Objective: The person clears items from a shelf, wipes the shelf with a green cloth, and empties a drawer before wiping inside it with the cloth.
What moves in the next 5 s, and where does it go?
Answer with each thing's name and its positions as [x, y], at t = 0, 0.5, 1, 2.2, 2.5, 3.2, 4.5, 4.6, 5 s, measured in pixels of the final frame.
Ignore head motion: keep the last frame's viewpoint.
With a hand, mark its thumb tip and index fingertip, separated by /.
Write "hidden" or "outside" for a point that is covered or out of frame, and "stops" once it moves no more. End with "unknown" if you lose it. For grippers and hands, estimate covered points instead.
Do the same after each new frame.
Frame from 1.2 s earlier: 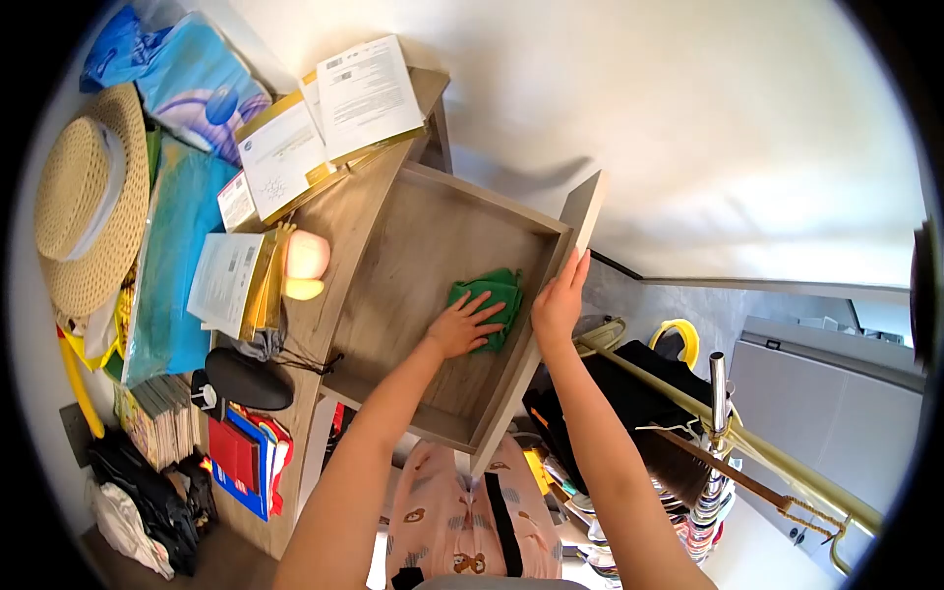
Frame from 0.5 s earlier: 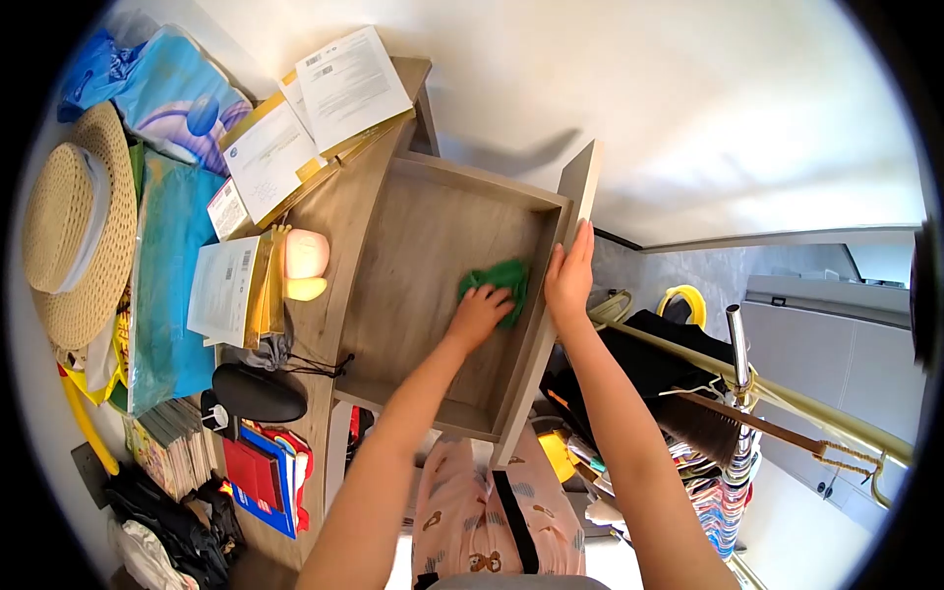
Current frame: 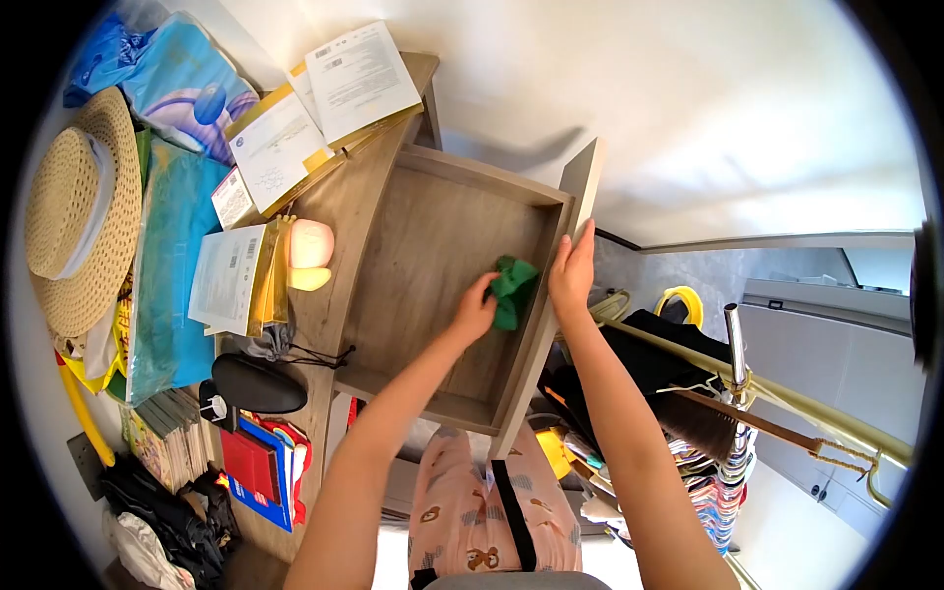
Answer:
green cleaning cloth: [510, 291] [496, 350] [518, 267] [452, 405] [364, 370] [527, 303] [440, 142] [439, 153] [542, 185]
left hand: [492, 300]/[501, 276] [484, 367]/[492, 340] [535, 274]/[532, 255] [475, 430]/[468, 424] [374, 384]/[370, 383] [547, 327]/[549, 294] [439, 156]/[436, 139] [459, 162]/[458, 146] [571, 206]/[571, 194]

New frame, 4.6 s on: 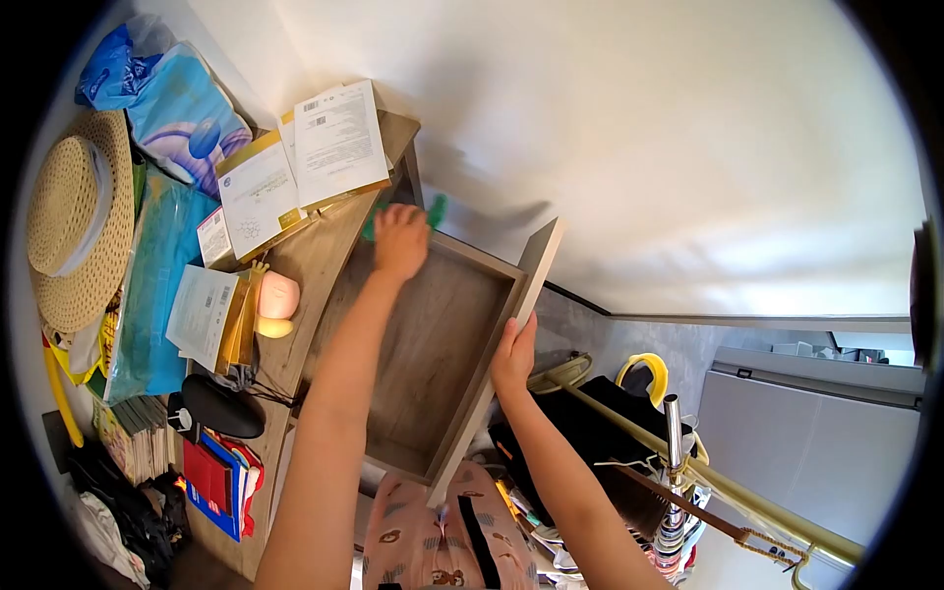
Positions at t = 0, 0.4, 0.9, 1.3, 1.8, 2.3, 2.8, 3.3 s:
green cleaning cloth: [409, 220] [502, 263] [462, 400] [453, 401] [441, 410] [436, 446] [285, 521] [199, 548]
left hand: [426, 231]/[427, 215] [526, 286]/[529, 274] [461, 435]/[464, 418] [464, 416]/[465, 391] [449, 420]/[450, 408] [431, 458]/[432, 440] [290, 533]/[290, 530] [219, 552]/[203, 543]
right hand: [513, 322]/[530, 308] [517, 324]/[529, 310] [514, 323]/[535, 310] [482, 391]/[511, 370] [479, 397]/[510, 377] [471, 408]/[504, 394] [418, 479]/[424, 460] [316, 511]/[303, 490]

